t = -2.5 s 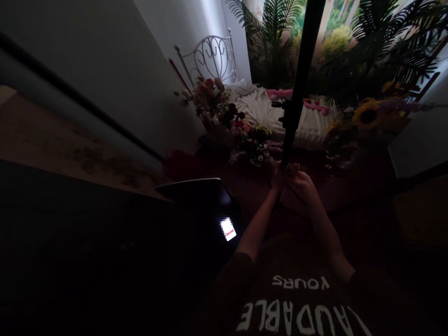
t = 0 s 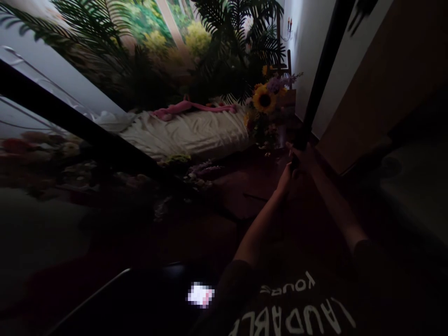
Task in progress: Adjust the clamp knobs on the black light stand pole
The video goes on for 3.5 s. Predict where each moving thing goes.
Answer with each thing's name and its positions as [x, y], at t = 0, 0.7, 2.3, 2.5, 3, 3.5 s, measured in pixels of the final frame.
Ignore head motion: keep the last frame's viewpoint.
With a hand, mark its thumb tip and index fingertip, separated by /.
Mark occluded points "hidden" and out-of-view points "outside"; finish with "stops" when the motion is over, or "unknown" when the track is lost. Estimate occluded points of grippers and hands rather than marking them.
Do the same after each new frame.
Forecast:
black light stand pole: [122, 152] [122, 152] [122, 152] [126, 158] [129, 153] [137, 155]
black light stand pole: [314, 98] [314, 101] [305, 128] stops
right hand: [284, 146]/[289, 154] [297, 163]/[299, 158] [283, 193]/[286, 191] [257, 197]/[257, 195] [214, 190]/[216, 193] [225, 191]/[223, 191]

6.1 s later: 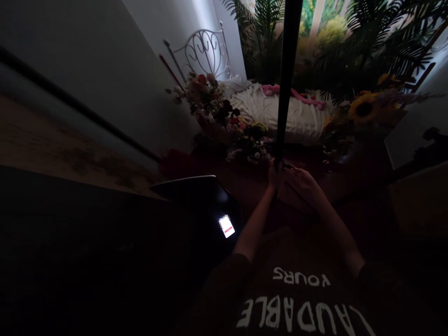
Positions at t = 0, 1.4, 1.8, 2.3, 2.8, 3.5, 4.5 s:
black light stand pole: [423, 161] outside outside outside outside outside [423, 160]
left hand: [277, 162]/[278, 159] [366, 191]/[366, 185] [367, 191]/[367, 186] [366, 191]/[365, 183] [364, 192]/[363, 178] [365, 192]/[365, 183] unknown
right hand: [294, 170]/[293, 167] [374, 198]/[374, 200] [412, 165]/outside [400, 150]/[419, 132] [369, 174]/[380, 161] [377, 195]/[382, 198] [330, 205]/[334, 206]

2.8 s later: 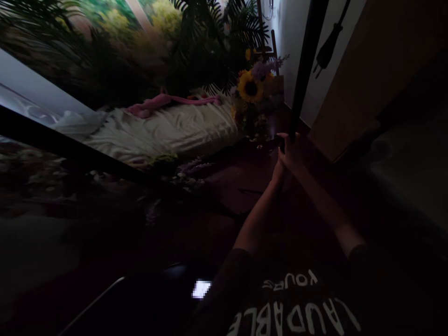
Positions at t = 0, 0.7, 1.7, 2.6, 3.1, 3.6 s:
black light stand pole: [91, 159] [91, 159] [91, 159] [95, 139] [86, 138] [81, 154]
black light stand pole: [299, 93] [301, 95] [290, 124] stops
right hand: [280, 147]/[278, 133] [297, 157]/[301, 156] [276, 188]/[279, 186] [207, 191]/[209, 190] [212, 200]/[207, 184] [215, 199]/[206, 190]

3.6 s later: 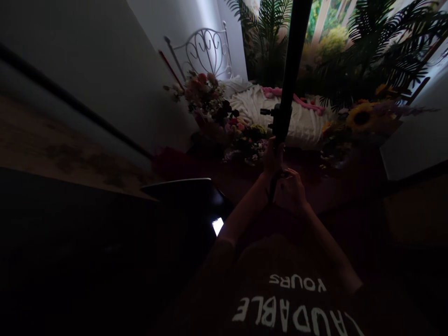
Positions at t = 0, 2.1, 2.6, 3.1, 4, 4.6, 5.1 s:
black light stand pole: [413, 179] [413, 179] outside outside outside stops
left hand: [282, 143]/[281, 142] [290, 198]/[289, 195] [360, 202]/[359, 193] [365, 202]/[362, 197] stops

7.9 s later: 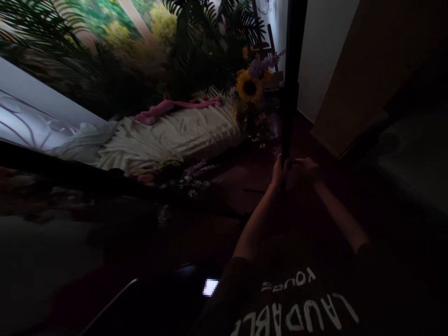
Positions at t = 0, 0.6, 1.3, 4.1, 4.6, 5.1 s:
black light stand pole: [94, 177] [94, 177] [106, 171] [113, 159] [125, 151] [124, 153]
black light stand pole: [290, 98] [291, 109] stops
left hand: [289, 159]/[286, 155] [248, 195]/[253, 199] [188, 199]/[198, 194] unknown
right hand: [293, 165]/[295, 161] [292, 179]/[290, 181] [234, 201]/[237, 206] [204, 201]/[199, 182] [206, 193]/[209, 198] [225, 192]/[219, 193]

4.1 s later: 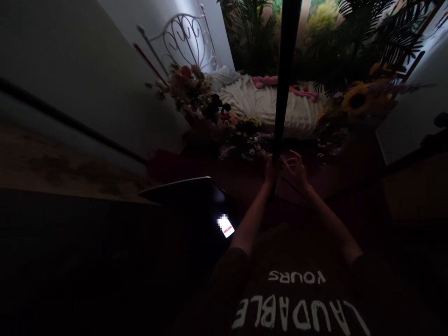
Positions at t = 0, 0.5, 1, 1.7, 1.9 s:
black light stand pole: [282, 103] [281, 101] [281, 103] [261, 94] [261, 94]
black light stand pole: [420, 157] [420, 157] [420, 157] [420, 157] outside
right hand: [283, 164]/[288, 150] [285, 160]/[283, 165] [294, 169]/[291, 167] [375, 193]/[370, 192] [372, 188]/[367, 190]

